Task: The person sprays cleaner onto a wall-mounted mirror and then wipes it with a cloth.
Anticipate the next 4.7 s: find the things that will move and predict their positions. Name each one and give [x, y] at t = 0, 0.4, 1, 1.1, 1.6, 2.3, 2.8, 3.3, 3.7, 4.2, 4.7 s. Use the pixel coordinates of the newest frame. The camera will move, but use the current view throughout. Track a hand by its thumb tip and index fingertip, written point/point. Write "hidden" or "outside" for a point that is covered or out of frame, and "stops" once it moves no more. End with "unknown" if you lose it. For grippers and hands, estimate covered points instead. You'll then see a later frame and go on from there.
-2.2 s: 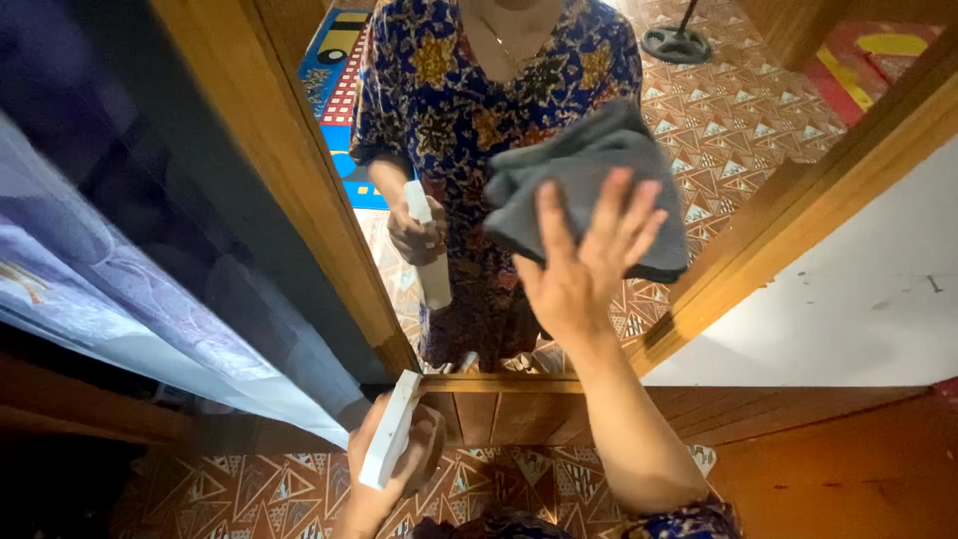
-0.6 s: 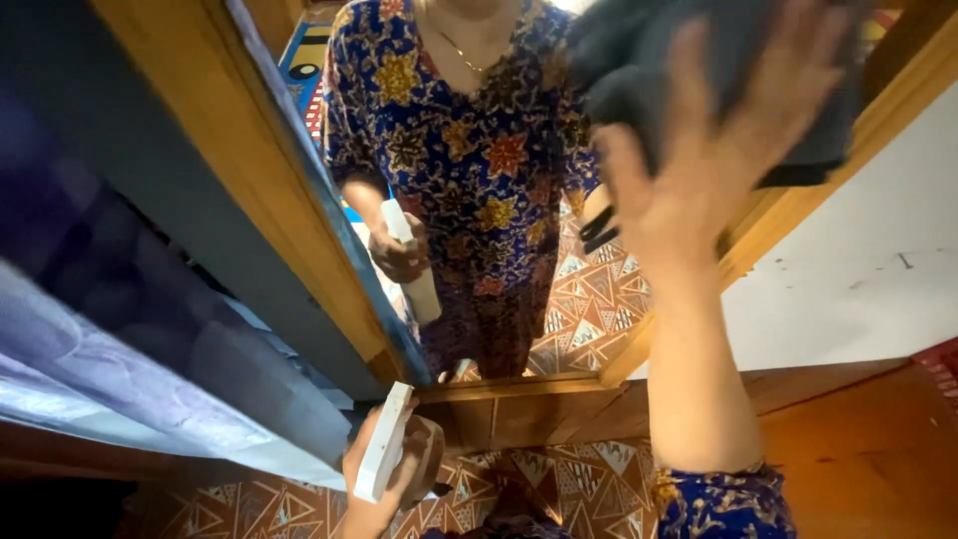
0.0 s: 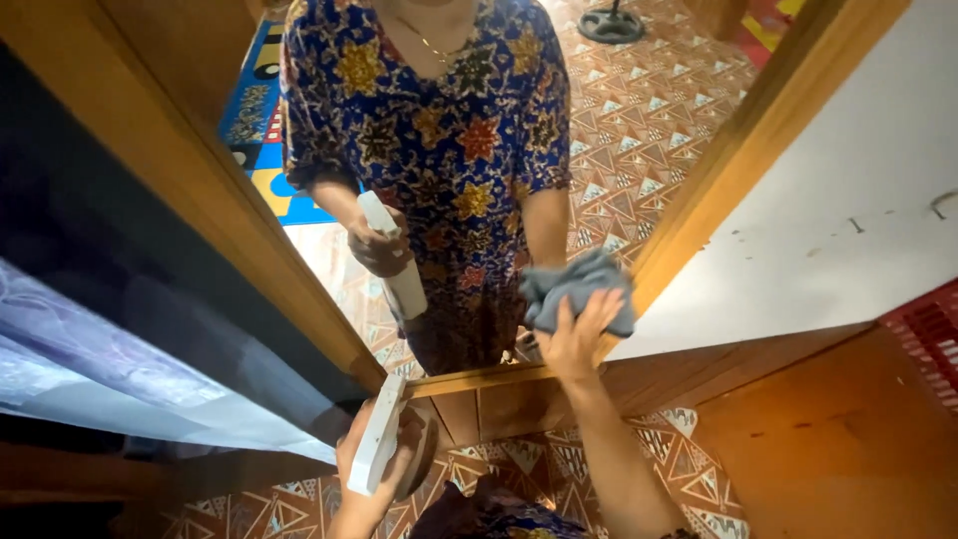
gray cleaning cloth: [579, 299] [573, 309] [493, 328] [499, 338] [504, 255] [478, 347] [414, 294] [473, 343] [596, 242] [554, 343] [563, 279]
white spray bottle: [382, 437] [381, 445] [372, 453] [373, 453] [367, 457] [369, 459] [364, 463] [367, 460] [379, 454] [383, 459] [386, 463]
left hand: [408, 443]/[390, 397] [410, 445]/[391, 404] [404, 445]/[387, 407] [403, 447]/[388, 407] [397, 445]/[380, 409] [396, 460]/[383, 417] [389, 464]/[370, 417] [395, 459]/[382, 416] [402, 465]/[385, 416] [408, 470]/[392, 420] [411, 474]/[398, 425]
right hand: [532, 321]/[563, 291] [530, 333]/[556, 303] [468, 361]/[456, 333] [478, 371]/[470, 346] [458, 294]/[471, 262] [468, 361]/[438, 360] [402, 333]/[363, 304] [460, 351]/[433, 346] [532, 280]/[580, 241] [523, 363]/[538, 340] [511, 309]/[540, 277]

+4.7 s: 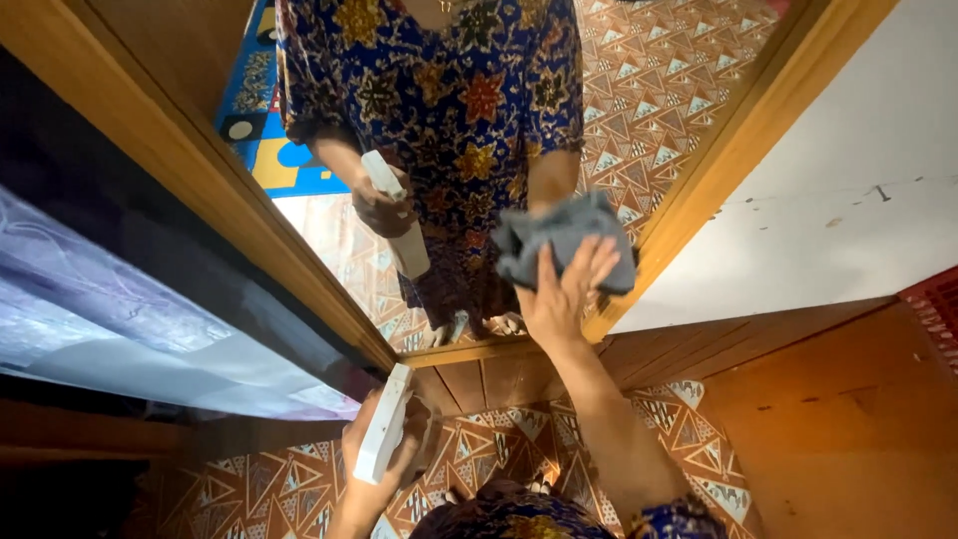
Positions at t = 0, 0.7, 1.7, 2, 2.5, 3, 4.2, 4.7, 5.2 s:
gray cleaning cloth: [566, 249] [499, 323] [556, 310] [562, 283] [479, 241] [515, 287] [447, 165] [449, 312] [524, 172]
white spray bottle: [388, 427] [382, 430] [386, 416] [378, 416] [377, 416] [372, 421] [364, 428] [363, 428] [375, 425]
left hand: [412, 438]/[399, 391] [413, 432]/[399, 391] [409, 425]/[396, 378] [403, 427]/[385, 377] [400, 425]/[387, 378] [399, 425]/[385, 385] [393, 432]/[372, 386] [392, 427]/[372, 384] [404, 430]/[386, 387]
right hand: [513, 280]/[542, 245] [488, 355]/[465, 332] [524, 332]/[538, 308] [520, 311]/[542, 279] [439, 289]/[434, 252] [488, 313]/[473, 294] [407, 249]/[370, 198] [453, 320]/[416, 320] [524, 179]/[505, 144]

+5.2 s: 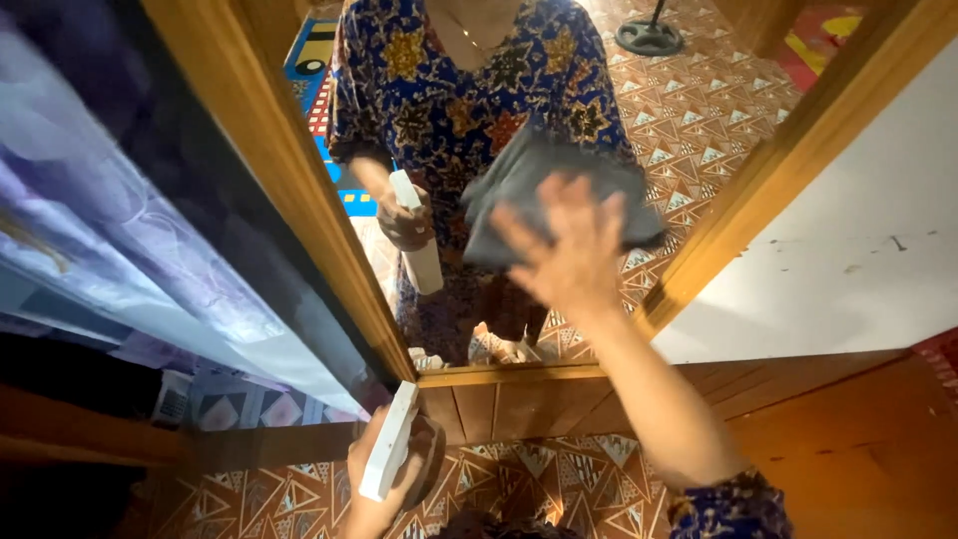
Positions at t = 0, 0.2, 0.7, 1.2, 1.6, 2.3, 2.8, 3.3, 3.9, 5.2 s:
gray cleaning cloth: [560, 207] [661, 143] [595, 299] [748, 36] [561, 212] outside [417, 139] [530, 209] [611, 259] [485, 346]
white spray bottle: [392, 443] [393, 448] [410, 439] [410, 437] [408, 433] [404, 435] [408, 423] [405, 419] [426, 426] [417, 479]
left hand: [420, 451]/[405, 406] [417, 456]/[400, 407] [432, 451]/[418, 400] [434, 449]/[424, 402] [433, 442]/[420, 394] [429, 443]/[416, 397] [430, 437]/[421, 386] [433, 421]/[423, 384] [446, 436]/[442, 384] [444, 464]/[427, 435]
right hand: [561, 213]/[542, 179] [561, 204]/[613, 141] [552, 329]/[564, 299] [629, 69]/outside [530, 263]/[498, 220] [514, 96]/outside [435, 223]/[341, 176] unknown

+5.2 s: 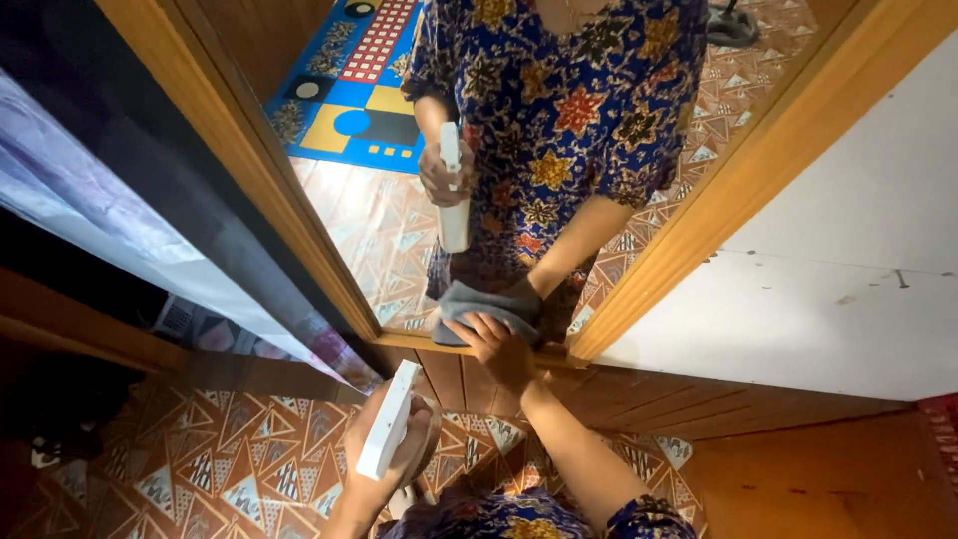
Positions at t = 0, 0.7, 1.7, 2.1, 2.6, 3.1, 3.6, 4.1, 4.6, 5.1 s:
gray cleaning cloth: [486, 316] [559, 284] [544, 288] [492, 262] [500, 345] [502, 230] [672, 228] [562, 344] [558, 348] [850, 66]
white spray bottle: [392, 424] [397, 415] [392, 413] [390, 406] [377, 397] [378, 381] [375, 368] [384, 369] [384, 367] [387, 361]
left hand: [421, 416]/[411, 384] [426, 411]/[417, 371] [415, 414]/[409, 373] [409, 414]/[409, 365] [401, 403]/[404, 357] [398, 394]/[398, 346] [395, 385]/[403, 336] [403, 386]/[411, 339] [401, 387]/[404, 339] [405, 377]/[407, 330]
right hand: [473, 339]/[448, 314] [526, 302]/[533, 274] [504, 307]/[519, 277] [451, 294]/[453, 257] [472, 355]/[451, 335] [436, 275]/[445, 232] [588, 253]/[673, 221] [523, 350]/[549, 339] [520, 361]/[543, 343] [721, 108]/[861, 22]

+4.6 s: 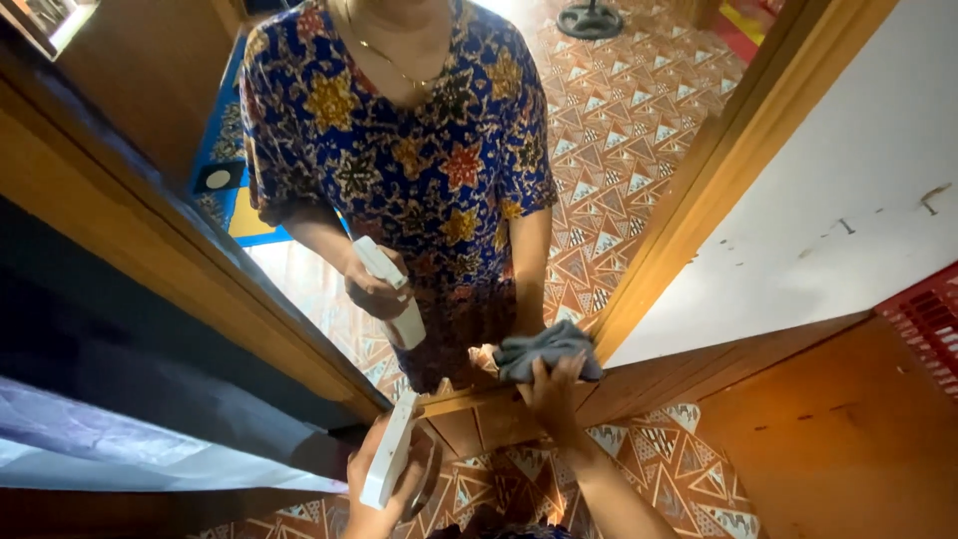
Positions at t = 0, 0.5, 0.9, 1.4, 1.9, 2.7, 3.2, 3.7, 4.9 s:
gray cleaning cloth: [548, 355] [706, 71] [605, 74] [558, 251] outside [484, 256] outside [636, 122] [494, 172]
left hand: [416, 464]/[402, 416] [417, 455]/[401, 409] [424, 451]/[409, 410] [433, 445]/[421, 406] [418, 452]/[399, 410] [426, 464]/[415, 416] [418, 460]/[403, 416] [430, 457]/[417, 421] [434, 464]/[421, 425]
right hand: [517, 382]/[532, 356] [612, 130]/[700, 34] [497, 177]/[531, 59] [510, 309]/[494, 269] outside [471, 313]/[413, 289] outside [556, 178]/[614, 99] [442, 269]/[414, 197]

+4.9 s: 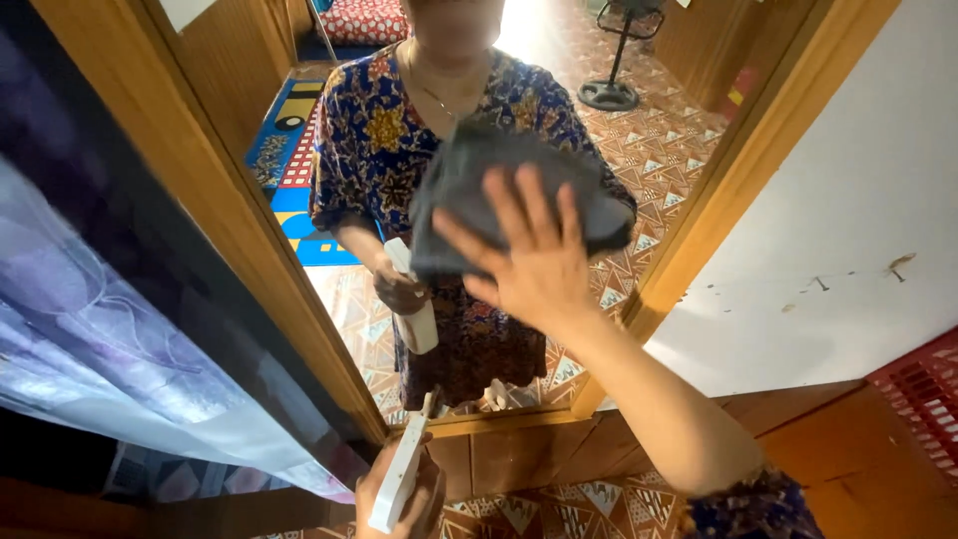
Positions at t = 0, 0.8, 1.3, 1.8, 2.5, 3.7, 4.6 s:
gray cleaning cloth: [516, 205] [461, 206] [424, 206] [608, 69] [496, 319] [530, 356] [447, 327]
white spray bottle: [403, 472] [383, 474] [376, 475] [382, 482] [390, 474] [408, 495] [418, 530]
left hand: [429, 478]/[422, 438] [412, 480]/[404, 437] [401, 486]/[390, 434] [409, 486]/[396, 438] [413, 488]/[406, 437] [434, 491]/[422, 451] [445, 518]/[428, 483]

